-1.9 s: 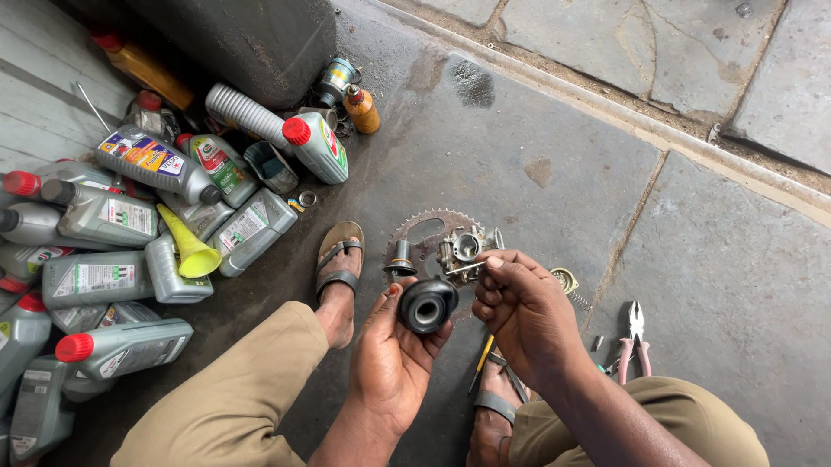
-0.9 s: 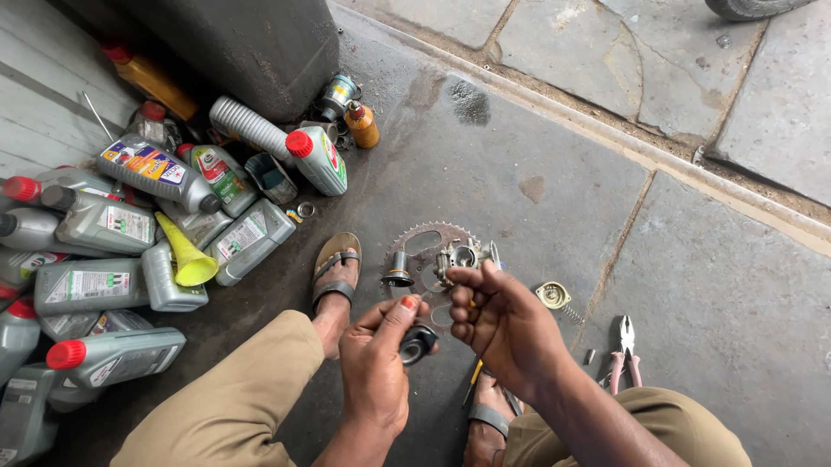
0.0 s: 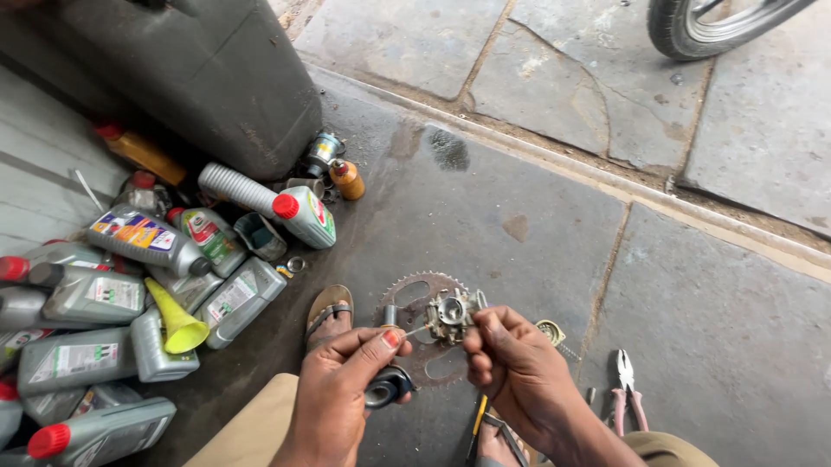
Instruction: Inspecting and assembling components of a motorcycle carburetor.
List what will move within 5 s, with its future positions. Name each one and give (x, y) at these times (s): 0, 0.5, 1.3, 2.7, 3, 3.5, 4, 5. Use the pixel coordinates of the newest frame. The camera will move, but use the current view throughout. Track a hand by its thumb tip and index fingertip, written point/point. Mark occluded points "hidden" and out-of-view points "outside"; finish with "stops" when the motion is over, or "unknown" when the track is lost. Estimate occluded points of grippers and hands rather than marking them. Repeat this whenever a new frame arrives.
carburetor slide with black rubber diaphragm: (387, 388) (394, 395) (418, 395) (416, 394) (419, 394) (423, 394) (424, 390) (420, 387)
thin metal jet needle: (417, 331) (423, 333) (440, 346) (445, 335) stops
left hand: (389, 337)/(406, 342) (389, 341)/(405, 343) (415, 356)/(428, 354) (410, 346)/(427, 344) (414, 348)/(427, 344) (418, 349)/(431, 343) (420, 350)/(431, 344) (418, 352)/(425, 349)
right hand: (496, 318)/(477, 319) (493, 324)/(460, 306) (468, 350)/(462, 339) (499, 335)/(487, 318) (484, 346)/(474, 326) (478, 350)/(468, 329) stops

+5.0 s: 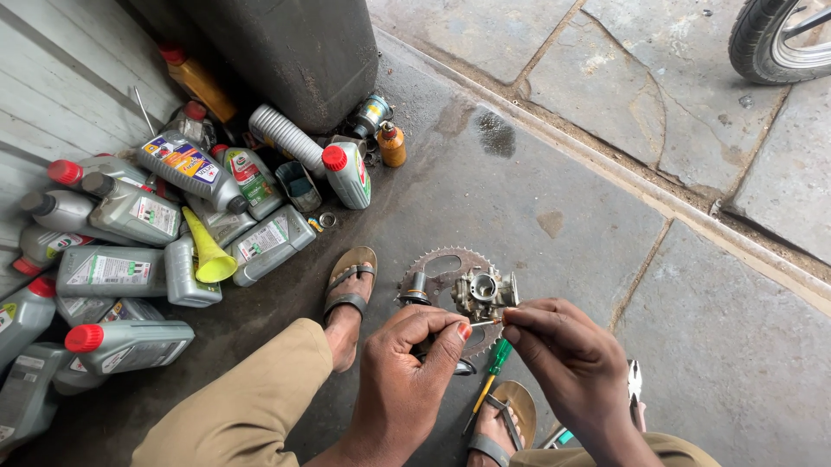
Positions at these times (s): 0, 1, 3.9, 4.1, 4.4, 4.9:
carburetor slide with black rubber diaphragm: (457, 365) (439, 328) (515, 387) (516, 384) (490, 372) (479, 352)
thin metal jet needle: (484, 323) (496, 338) hidden hidden hidden hidden
left hand: (461, 330)/(465, 328) (410, 296)/(441, 289) unknown
right hand: (513, 337)/(508, 317) (526, 349)/(523, 338) (507, 387)/(506, 385) (504, 374)/(494, 362) (520, 365)/(501, 356) (511, 350)/(489, 345)

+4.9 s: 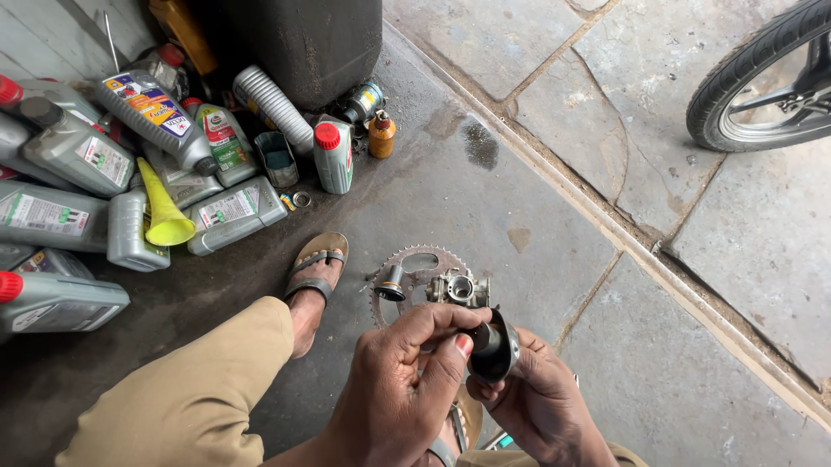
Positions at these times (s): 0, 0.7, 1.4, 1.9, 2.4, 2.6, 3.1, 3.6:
carburetor slide with black rubber diaphragm: (491, 346) (493, 336) (484, 333) (484, 341) (469, 327) (469, 329) (478, 327) (488, 333)
left hand: (468, 347)/(482, 322) (471, 330)/(473, 317) (456, 321)/(461, 316) (452, 319)/(462, 319) (431, 309)/(446, 305) (428, 309)/(443, 305) (429, 310)/(444, 304) (436, 312)/(454, 312)
right hand: (514, 349)/(487, 343) (517, 338)/(496, 337) (505, 343)/(490, 340) (510, 355)/(508, 337) (493, 359)/(489, 340) (497, 362)/(491, 342) (502, 360)/(503, 341) (506, 361)/(514, 344)

